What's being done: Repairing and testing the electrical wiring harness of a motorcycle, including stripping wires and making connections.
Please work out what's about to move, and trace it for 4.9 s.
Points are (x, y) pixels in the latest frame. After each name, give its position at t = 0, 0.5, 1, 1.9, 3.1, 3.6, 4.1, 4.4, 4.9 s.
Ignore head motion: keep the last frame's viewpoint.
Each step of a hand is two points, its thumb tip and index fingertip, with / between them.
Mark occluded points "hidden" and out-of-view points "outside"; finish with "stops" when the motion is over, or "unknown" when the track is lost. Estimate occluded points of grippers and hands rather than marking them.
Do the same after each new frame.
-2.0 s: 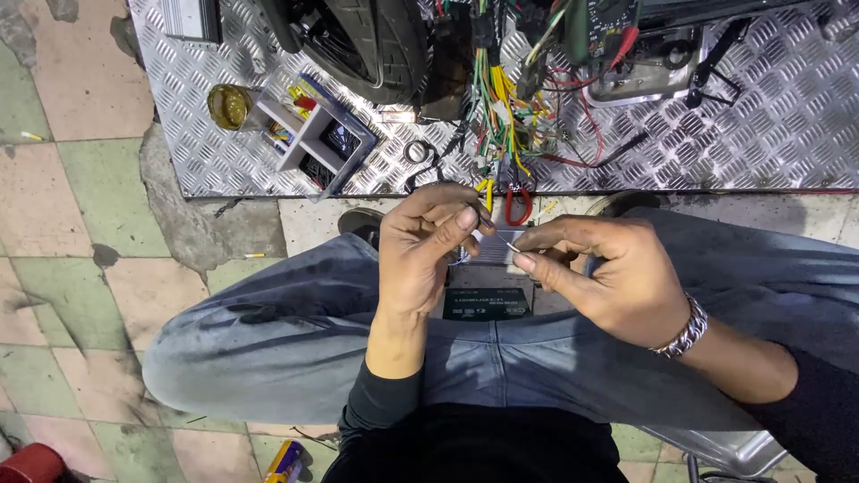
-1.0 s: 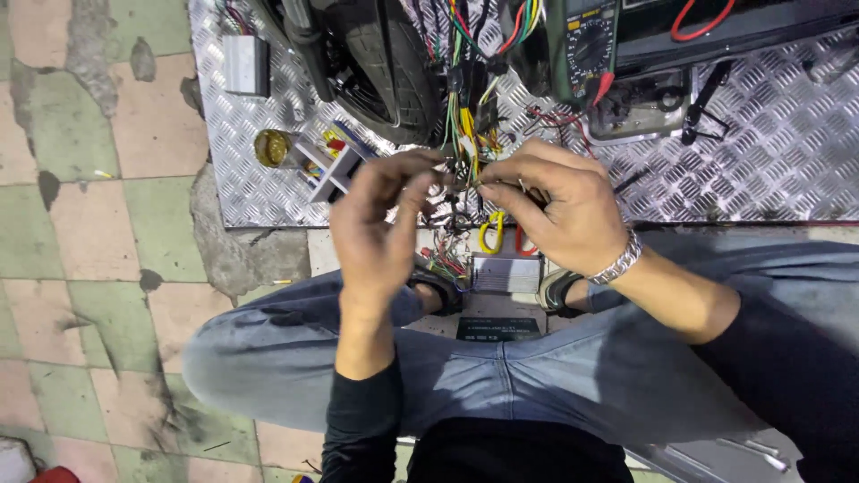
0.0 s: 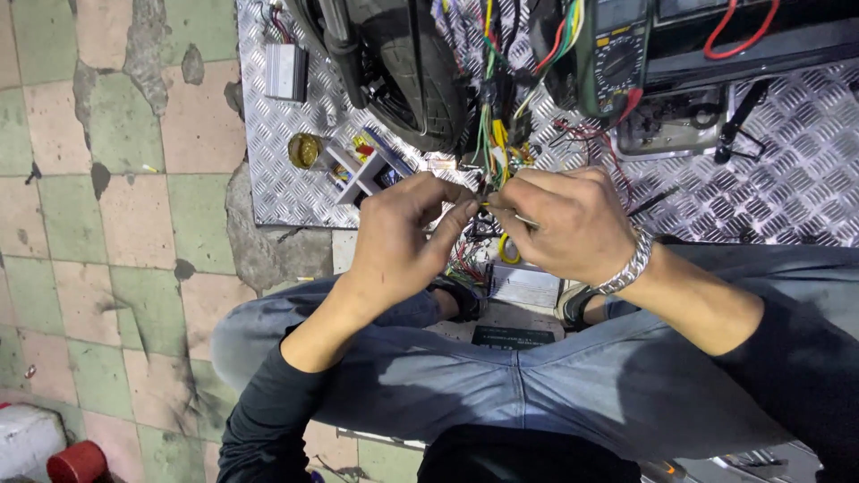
short white wire with connector: (526, 220) (520, 223) (515, 227) (547, 201) (551, 196) (551, 194) (543, 190) (543, 187) (542, 182)
black heat-shrink sleeve: hidden hidden hidden (458, 159) (475, 167) (478, 171) (486, 173) (479, 171) (482, 181)
multicolored wiring harness: (497, 154) (493, 153) (498, 153) (496, 153) (500, 151) (499, 148) (490, 141) (489, 137) (493, 143)
left hand: (473, 208)/(468, 209) (460, 204)/(475, 193) (470, 204)/(459, 202) (449, 166)/(446, 131) (462, 178)/(456, 150) (465, 184)/(454, 160) (473, 196)/(471, 167) (473, 189)/(468, 158) (476, 197)/(461, 161)
right hand: (501, 204)/(503, 205) (495, 198)/(501, 206) (501, 196)/(502, 203) (494, 210)/(501, 199) (495, 205)/(508, 200) (492, 203)/(507, 195) (495, 202)/(501, 186) (512, 191)/(503, 163) (501, 186)/(496, 173)

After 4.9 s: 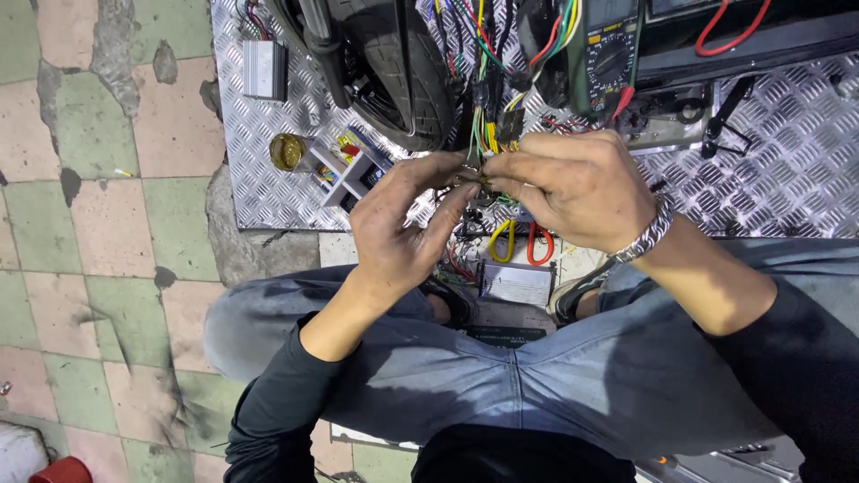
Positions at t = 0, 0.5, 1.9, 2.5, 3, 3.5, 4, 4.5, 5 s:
short white wire with connector: (539, 177) (538, 172) (563, 160) (537, 167) (517, 172) (515, 181) (509, 178) (504, 179) (501, 182)
multicolored wiring harness: (489, 138) (490, 143) (479, 129) (451, 124) (458, 133) (458, 134) (456, 130) (464, 132) (467, 134)
left hand: (471, 194)/(456, 157) (474, 207)/(472, 197) (454, 146)/(465, 134) (481, 182)/(483, 169) (492, 192)/(494, 178) (494, 191)/(492, 174) (493, 183)/(490, 171) (491, 182)/(490, 170) (488, 189)/(486, 169)
right hand: (496, 182)/(491, 169) (518, 179)/(495, 166) (511, 160)/(504, 152) (527, 176)/(485, 140) (510, 183)/(526, 173) (504, 186)/(515, 182) (514, 181)/(515, 173) (510, 170)/(501, 169) (510, 176)/(500, 166)

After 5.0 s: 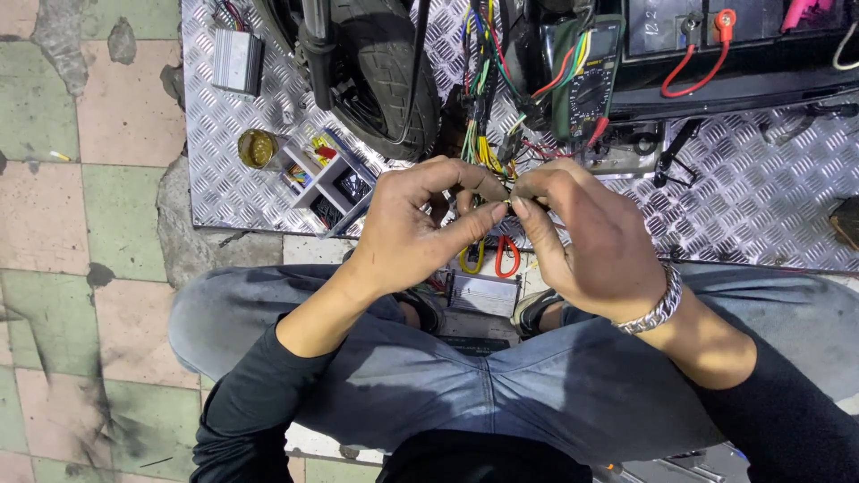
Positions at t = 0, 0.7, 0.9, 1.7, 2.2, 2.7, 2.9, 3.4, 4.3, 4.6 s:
multicolored wiring harness: (483, 152) (480, 141) (477, 134) (483, 133) (485, 145) (494, 147) (494, 150) (492, 155) (485, 151) (487, 148)
left hand: (500, 209)/(499, 189) (484, 227)/(494, 179) (504, 235)/(500, 182) (507, 224)/(496, 170) (506, 230)/(495, 197) (489, 221)/(465, 176) (486, 213)/(468, 184) (482, 219)/(485, 199) (477, 212)/(486, 190) (479, 215)/(477, 193)
right hand: (524, 197)/(515, 187) (530, 215)/(525, 202) (532, 220)/(524, 204) (529, 211)/(529, 204) (523, 219)/(523, 203) (502, 230)/(498, 191) (503, 217)/(500, 199) (504, 223)/(509, 206) (509, 215)/(501, 199) (506, 207)/(503, 192)

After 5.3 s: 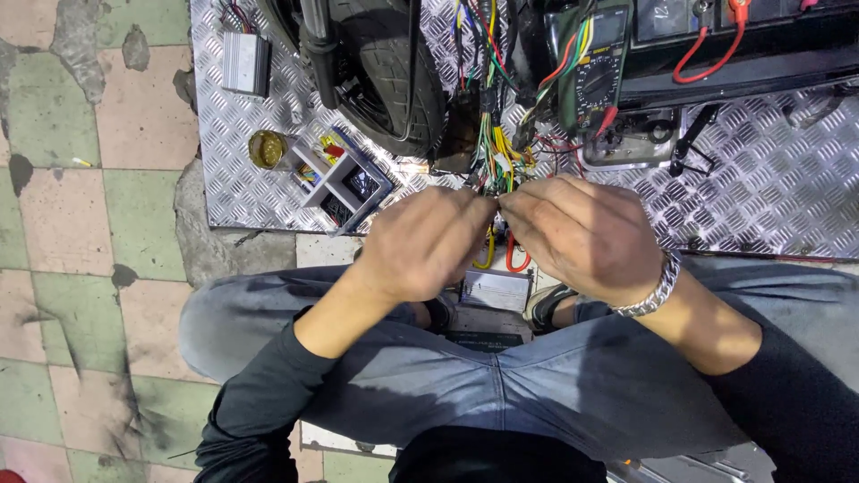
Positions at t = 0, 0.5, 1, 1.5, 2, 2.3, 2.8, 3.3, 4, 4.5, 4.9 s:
short white wire with connector: hidden hidden hidden (520, 228) (533, 257) (530, 267) stops
black heat-shrink sleeve: hidden hidden hidden hidden hidden hidden (525, 233) (525, 247) (523, 253) (529, 260) hidden
multicolored wiring harness: (498, 154) (513, 150) (510, 152) (528, 152) (530, 170) (524, 183) (524, 187) (524, 189) (522, 193) (529, 188) (530, 175)
left hand: (484, 212)/(486, 195) (488, 213)/(500, 192) (500, 219)/(495, 191) (504, 229)/(502, 230) (510, 242)/(519, 242) (516, 259)/(519, 252) (516, 248)/(522, 239) (518, 250)/(519, 246) (515, 259)/(516, 251) (518, 266)/(518, 258) (526, 263)/(520, 253)
right hand: (509, 210)/(509, 196) (524, 205)/(519, 191) (526, 207)/(527, 195) (530, 238)/(528, 217) (537, 259)/(522, 266) (533, 266)/(520, 279) (527, 284)/(515, 295) (528, 284)/(520, 287) (524, 280)/(515, 289) (525, 278)/(515, 285) (524, 274)/(515, 274)

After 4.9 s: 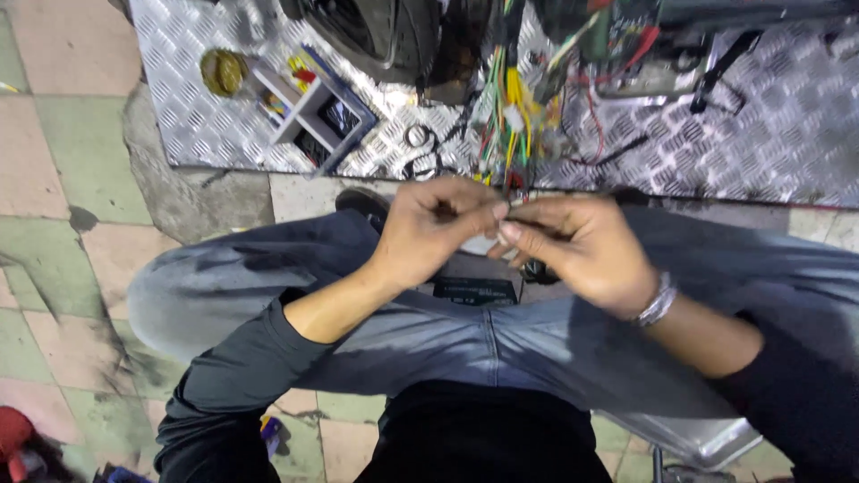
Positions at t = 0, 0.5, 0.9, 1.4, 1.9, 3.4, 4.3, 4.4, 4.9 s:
short white wire with connector: (506, 221) (481, 191) (478, 185) (471, 175) (464, 166) (461, 172) (462, 181) (461, 181) (469, 183)
multicolored wiring harness: (513, 111) (546, 110) (585, 108) (598, 95) (598, 95) (534, 75) (535, 78) stops
orange lighter: hidden (412, 111) (412, 111) (412, 111) hidden (514, 177) (503, 190) (502, 193) (514, 190)
left hand: (507, 216)/(501, 204) (487, 198)/(485, 187) (491, 195)/(492, 172) (372, 143)/(360, 112) (466, 185)/(449, 156) (453, 180)/(452, 170) (460, 200)/(456, 178) stops
right hand: (505, 228)/(495, 228) (552, 210)/(564, 207) (488, 199)/(493, 186) (455, 148)/(436, 125) (413, 173)/(410, 163) (497, 164)/(501, 174) (477, 183)/(493, 178) (476, 183)/(490, 178) (488, 176)/(507, 170)

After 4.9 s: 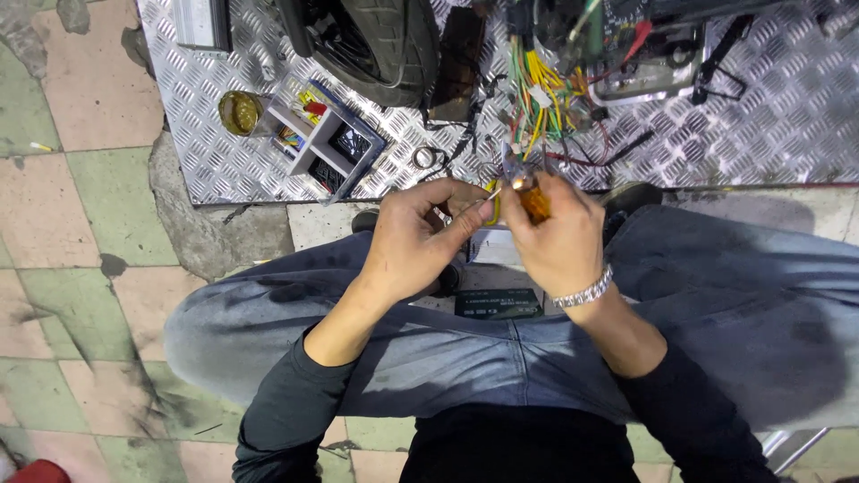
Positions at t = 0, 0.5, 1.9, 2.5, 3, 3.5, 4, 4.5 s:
short white wire with connector: (493, 196) (469, 189) (550, 220) outside outside (397, 51) (419, 143) (449, 164)
multicolored wiring harness: (540, 97) (497, 61) stops
orange lighter: (533, 199) hidden (632, 208) hidden hidden hidden (533, 229) (537, 154)
left hand: (486, 208)/(484, 195) (478, 221)/(464, 193) (529, 238)/(532, 234) (382, 32)/outside (371, 18)/outside (379, 45)/outside (405, 165)/(406, 150) (441, 175)/(444, 166)
right hand: (506, 188)/(523, 180) (592, 179)/(603, 172) (584, 216)/(559, 184) outside unknown

